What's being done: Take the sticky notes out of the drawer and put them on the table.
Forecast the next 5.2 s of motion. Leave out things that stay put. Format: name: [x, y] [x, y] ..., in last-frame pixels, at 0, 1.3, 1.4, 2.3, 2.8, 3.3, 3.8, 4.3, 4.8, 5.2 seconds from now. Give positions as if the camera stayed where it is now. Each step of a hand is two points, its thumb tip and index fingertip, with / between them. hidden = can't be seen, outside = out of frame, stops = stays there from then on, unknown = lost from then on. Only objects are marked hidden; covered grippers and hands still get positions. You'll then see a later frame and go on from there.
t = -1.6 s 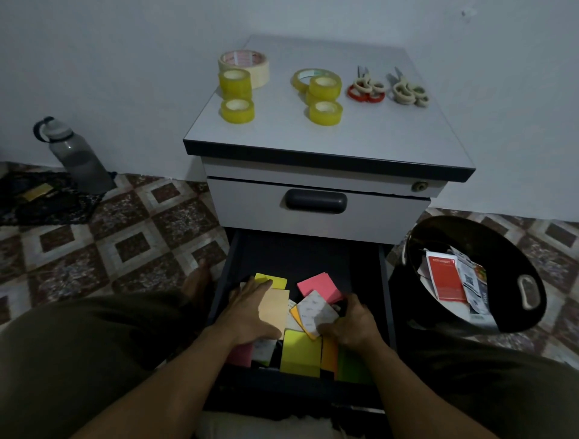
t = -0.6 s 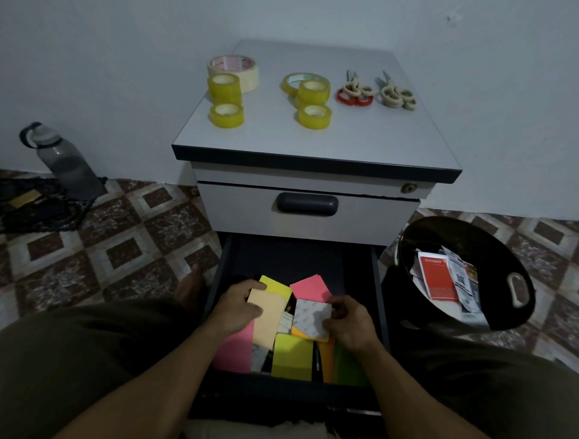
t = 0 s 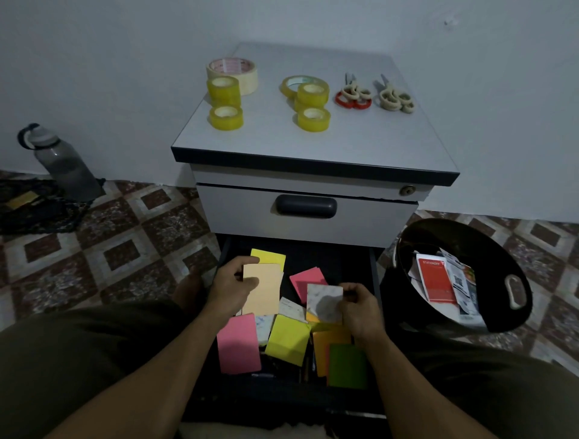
peach-topped stack of sticky notes: [262, 289] [262, 301] [261, 295] [258, 305] [258, 293] [269, 283] [267, 320] [273, 318] [280, 316] [270, 299]
sticky note stack with white patterned top: [324, 303] [315, 314] [318, 310] [294, 335] [315, 312] [327, 306] [318, 316] [313, 319] [315, 318] [323, 308]
yellow and pink rectangular sticky notes: [269, 258] [269, 272] [267, 266] [263, 277] [262, 263] [275, 254] [267, 279] [279, 281] stops
left hand: [254, 281]/[259, 261] [254, 301]/[260, 276] [252, 296]/[257, 270] [244, 304]/[253, 277] [247, 291]/[256, 265] [258, 280]/[256, 250] [257, 325]/[255, 288] [261, 328]/[262, 287] [269, 321]/[273, 279] [260, 306]/[257, 264]
right hand: [345, 309]/[338, 294] [332, 318]/[327, 298] [335, 313]/[329, 292] [296, 336]/[305, 304] [323, 317]/[322, 295] [335, 305]/[334, 290] [327, 316]/[325, 299] [321, 323]/[320, 304] [323, 324]/[322, 303] [328, 314]/[327, 298]

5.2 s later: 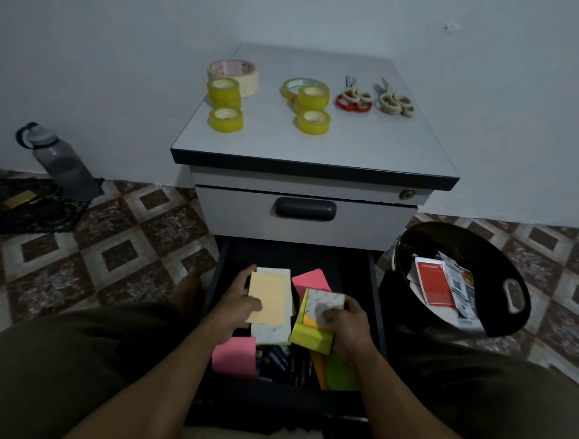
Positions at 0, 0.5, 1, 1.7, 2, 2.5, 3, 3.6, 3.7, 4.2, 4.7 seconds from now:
peach-topped stack of sticky notes: [269, 301] [275, 297] [263, 307] [274, 305] [275, 303] [278, 320] [281, 316] [293, 312] [294, 310] [323, 228] [338, 139]
sticky note stack with white patterned top: [321, 311] [316, 303] [313, 317] [315, 296] [309, 294] [306, 299] [306, 297] [426, 204] [445, 158] [423, 132] [428, 132]
left hand: [259, 308]/[256, 267] [266, 304]/[263, 266] [256, 314]/[257, 277] [268, 316]/[271, 275] [271, 315]/[271, 271] [277, 322]/[279, 275] [286, 316]/[281, 273] [293, 324]/[294, 270] [295, 325]/[294, 267] [325, 248]/[316, 172] [340, 146]/[338, 94]
right hand: [326, 317]/[325, 301] [318, 308]/[318, 289] [322, 320]/[317, 295] [323, 298]/[326, 282] [316, 302]/[319, 285] [312, 302]/[317, 285] [315, 301]/[317, 283] [431, 203]/[421, 181] [453, 161]/[438, 140] [425, 127]/[421, 113] [410, 165]/[409, 119]

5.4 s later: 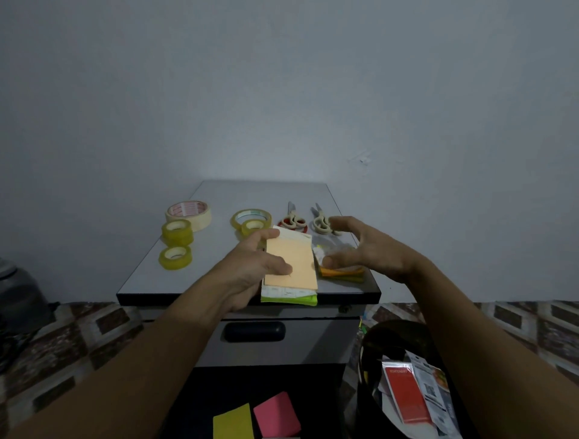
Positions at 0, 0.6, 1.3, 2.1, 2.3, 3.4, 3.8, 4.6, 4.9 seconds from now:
peach-topped stack of sticky notes: [290, 264] [292, 268] [293, 261] [290, 257] [291, 258] [294, 252] stops
yellow and pink rectangular sticky notes: [233, 425] [233, 425] [233, 425] [233, 425] [233, 425] [233, 425] [233, 425] outside outside
left hand: [293, 272]/[284, 235] [297, 294]/[281, 239] [287, 284]/[272, 246] [279, 272]/[270, 254] [283, 272]/[269, 256] [233, 342]/[232, 325] outside/[214, 415] outside/[225, 426] outside/[224, 421]
right hand: [324, 261]/[325, 220] [314, 262]/[317, 229] [314, 242]/[298, 233] [307, 280]/[300, 218] [337, 284]/[323, 223] [347, 292]/[342, 274] [293, 405]/[287, 386] outside/[292, 431] outside/[295, 415]

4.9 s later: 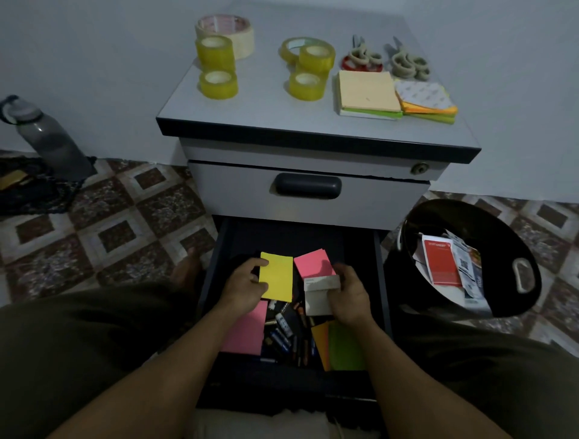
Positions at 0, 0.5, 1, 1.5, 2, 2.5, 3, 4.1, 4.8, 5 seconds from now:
yellow and pink rectangular sticky notes: [276, 277] [260, 309] [260, 308] [273, 306] [272, 301] [266, 273] [269, 269] [271, 275] stops
sticky note stack with white lined top: [321, 295] [336, 329] [327, 323] [318, 330] [311, 324] [326, 281] [323, 267] [309, 276] [299, 275] [298, 275]
left hand: [264, 286]/[268, 265] [237, 317]/[247, 286] [267, 346]/[255, 293] [270, 327]/[269, 295] [259, 321]/[267, 292] [254, 291]/[263, 263] [257, 280]/[264, 256] [260, 287]/[266, 262] stops
right hand: [333, 286]/[333, 267] [345, 310]/[341, 309] [326, 350]/[335, 301] [317, 351]/[324, 297] [317, 342]/[317, 304] [338, 289]/[338, 265] [319, 275]/[336, 240] [320, 275]/[318, 256] [305, 303]/[319, 242] [306, 300]/[309, 242]

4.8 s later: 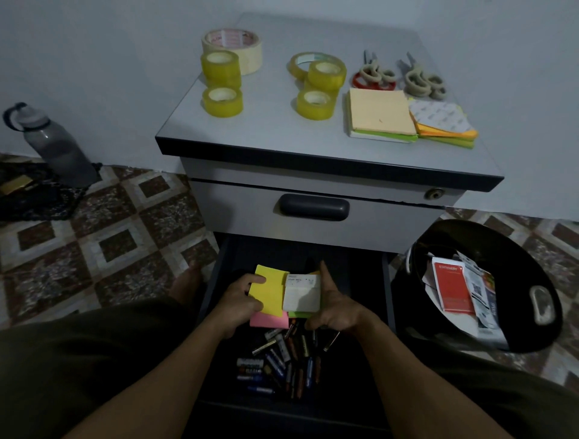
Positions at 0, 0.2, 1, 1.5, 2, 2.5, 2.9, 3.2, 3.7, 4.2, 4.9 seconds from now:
yellow and pink rectangular sticky notes: [269, 293] [269, 293] [268, 287] [272, 287] [273, 284] [276, 288] [278, 281] [282, 277] [350, 143] [386, 99] [391, 108]
sticky note stack with white lined top: [302, 294] [301, 294] [313, 283] [314, 293] [321, 293] [311, 293] [328, 290] [362, 283] [497, 148] [470, 94] [446, 106]
left hand: [258, 308]/[265, 281] [259, 308]/[265, 282] [256, 304]/[265, 276] [259, 302]/[271, 273] [261, 305]/[273, 272] [283, 321]/[291, 277] [271, 305]/[278, 261] [276, 308]/[277, 249] [355, 170]/[339, 109] [383, 106]/[376, 69] [405, 115]/[394, 74]
right hand: [308, 328]/[324, 262] [308, 325]/[313, 262] [320, 288]/[327, 259] [320, 293]/[325, 270] [333, 298]/[338, 267] [325, 310]/[327, 272] [341, 298]/[339, 263] [385, 290]/[378, 250] [533, 161]/[522, 119] [495, 95]/[498, 86] [461, 108]/[460, 74]

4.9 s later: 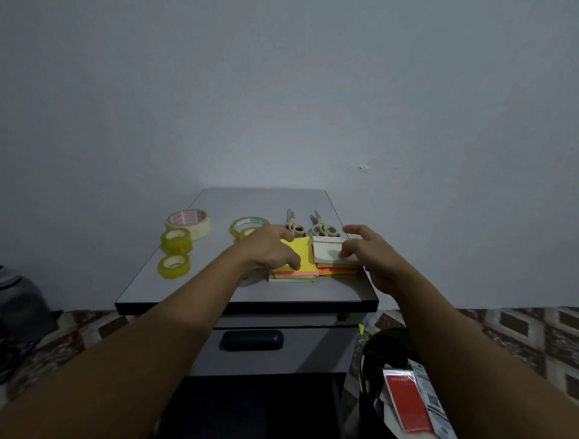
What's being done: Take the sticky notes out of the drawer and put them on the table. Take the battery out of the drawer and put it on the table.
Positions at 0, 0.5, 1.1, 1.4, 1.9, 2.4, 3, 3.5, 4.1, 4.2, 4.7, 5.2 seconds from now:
left hand: [301, 265]/[294, 236] [284, 278]/[289, 242] [279, 256]/[282, 241] [236, 281]/[241, 274] outside/[227, 433] outside outside outside outside outside outside outside
right hand: [341, 253]/[339, 230] [338, 269]/[336, 233] [349, 260]/[347, 232] [366, 272]/[362, 251] outside/[275, 423] outside outside outside outside outside outside outside

